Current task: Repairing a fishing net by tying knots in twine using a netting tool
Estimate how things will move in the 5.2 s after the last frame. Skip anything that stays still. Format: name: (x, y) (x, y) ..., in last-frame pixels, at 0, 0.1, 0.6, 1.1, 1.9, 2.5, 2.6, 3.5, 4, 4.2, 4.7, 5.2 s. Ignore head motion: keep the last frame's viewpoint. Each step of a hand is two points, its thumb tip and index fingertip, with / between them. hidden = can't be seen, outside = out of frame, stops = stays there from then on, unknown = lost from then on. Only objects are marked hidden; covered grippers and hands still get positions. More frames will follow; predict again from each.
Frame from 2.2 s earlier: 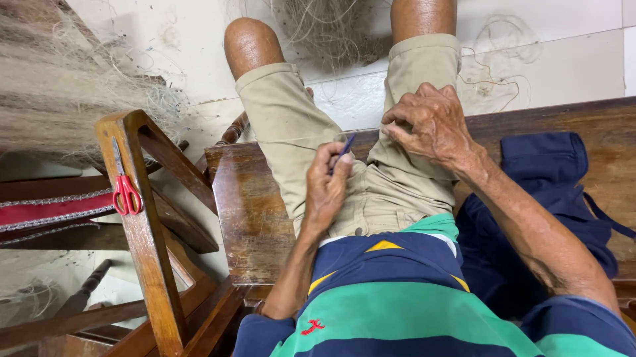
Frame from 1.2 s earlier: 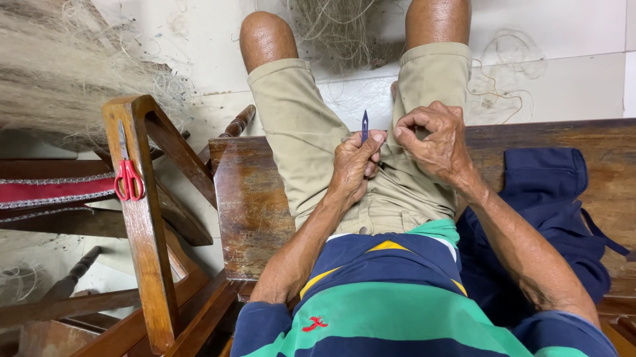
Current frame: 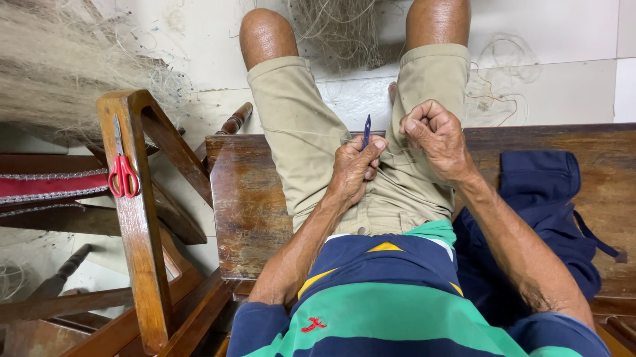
blue netting needle: (366, 136) (364, 136) (361, 135) (364, 129) (378, 156) (385, 152) (387, 151) (384, 174) (380, 178) (379, 176) (375, 167) (373, 158)
thin pale twine strand: (392, 151) (392, 151) (391, 149) (392, 145) (372, 142) (372, 141) (372, 141) (369, 147) (370, 147) (371, 146) stops
left hand: (384, 140)/(383, 142) (383, 141)/(382, 142) (379, 138)/(379, 138) (378, 133)/(382, 129) (378, 165)/(379, 169) (384, 160)/(384, 167) (385, 160)/(385, 167) (388, 176)/(388, 175) (384, 179)/(383, 179) (382, 180)/(382, 180) (376, 173)/(379, 172) (374, 165)/(376, 164)
right hand: (405, 120)/(407, 121) (404, 122)/(410, 119) (405, 127)/(410, 106) (411, 121)/(414, 102) (404, 133)/(414, 112) (402, 137)/(408, 125) (403, 138)/(408, 126) (403, 77)/(373, 93) (402, 87)/(400, 89) (411, 90)/(409, 91) (416, 111)/(414, 112) (427, 114)/(428, 116)

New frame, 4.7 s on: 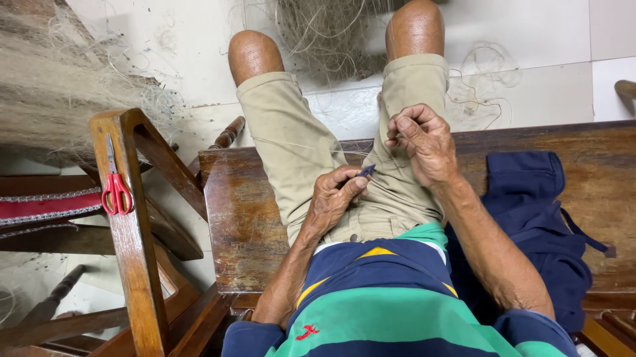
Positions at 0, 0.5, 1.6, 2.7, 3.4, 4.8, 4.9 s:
blue netting needle: (364, 174) (362, 165) (387, 142) (391, 138) (406, 137) (449, 122) (434, 126)
left hand: (365, 179)/(368, 179) (363, 172)/(365, 171) (385, 151)/(389, 152) (386, 147)/(393, 144) (328, 155)/(334, 153) (315, 153)/(331, 141) (329, 154)/(334, 144)
right hand: (400, 118)/(398, 119) (410, 121)/(412, 123) (403, 127)/(410, 134) (391, 136)/(392, 133) (413, 118)/(415, 124) (436, 118)/(435, 116) (415, 127)/(418, 118)

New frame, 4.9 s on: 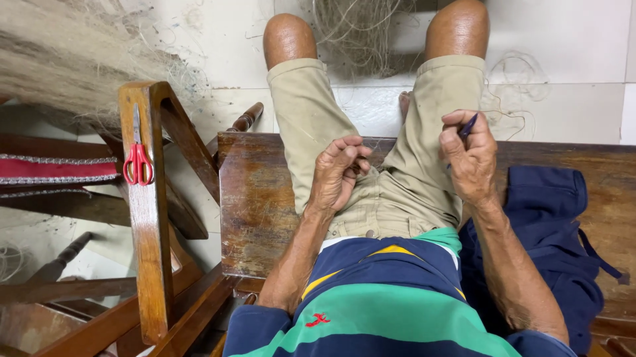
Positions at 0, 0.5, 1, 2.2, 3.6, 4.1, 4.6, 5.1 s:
blue netting needle: (465, 130) (442, 159) (387, 177) (458, 167) (484, 154) (492, 151) (497, 149) (502, 147)
thin pale twine strand: (376, 147) (369, 147) (357, 150) (410, 160) (399, 154) (402, 171) stops
left hand: (353, 148)/(358, 138) (349, 141)/(347, 132) (338, 143)/(346, 130) (372, 125)/(382, 116) (353, 128)/(350, 118) (359, 131)/(362, 120) (363, 132)/(363, 130) (352, 128)/(352, 128)
right hand: (446, 129)/(449, 120) (417, 162)/(423, 139) (369, 193)/(366, 167) (448, 167)/(451, 135) (480, 157)/(486, 139) (484, 154)/(489, 138) (482, 147)/(492, 136) (481, 151)/(495, 136)

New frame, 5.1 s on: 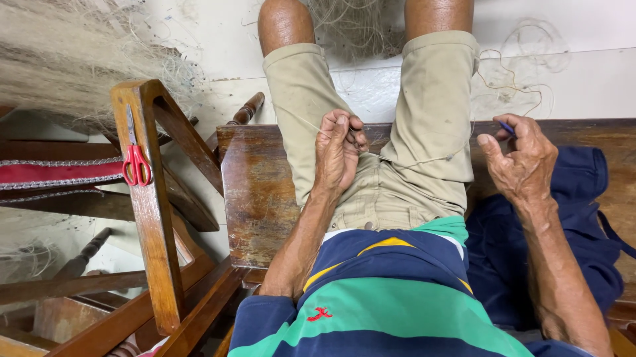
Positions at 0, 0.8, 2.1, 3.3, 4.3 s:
blue netting needle: (507, 129) (427, 148) (388, 136) (390, 142) (384, 151)
thin pale twine strand: (397, 163) (383, 161) (377, 160) (373, 164) (368, 135)
left hand: (344, 117)/(344, 117) (369, 132)/(358, 125) (373, 131)/(363, 125) (369, 130)/(361, 124) (360, 128)/(350, 122)
right hand: (483, 134)/(499, 117) (414, 150)/(416, 137) (389, 136)/(388, 131) (380, 141)/(399, 119) (379, 139)/(397, 105)

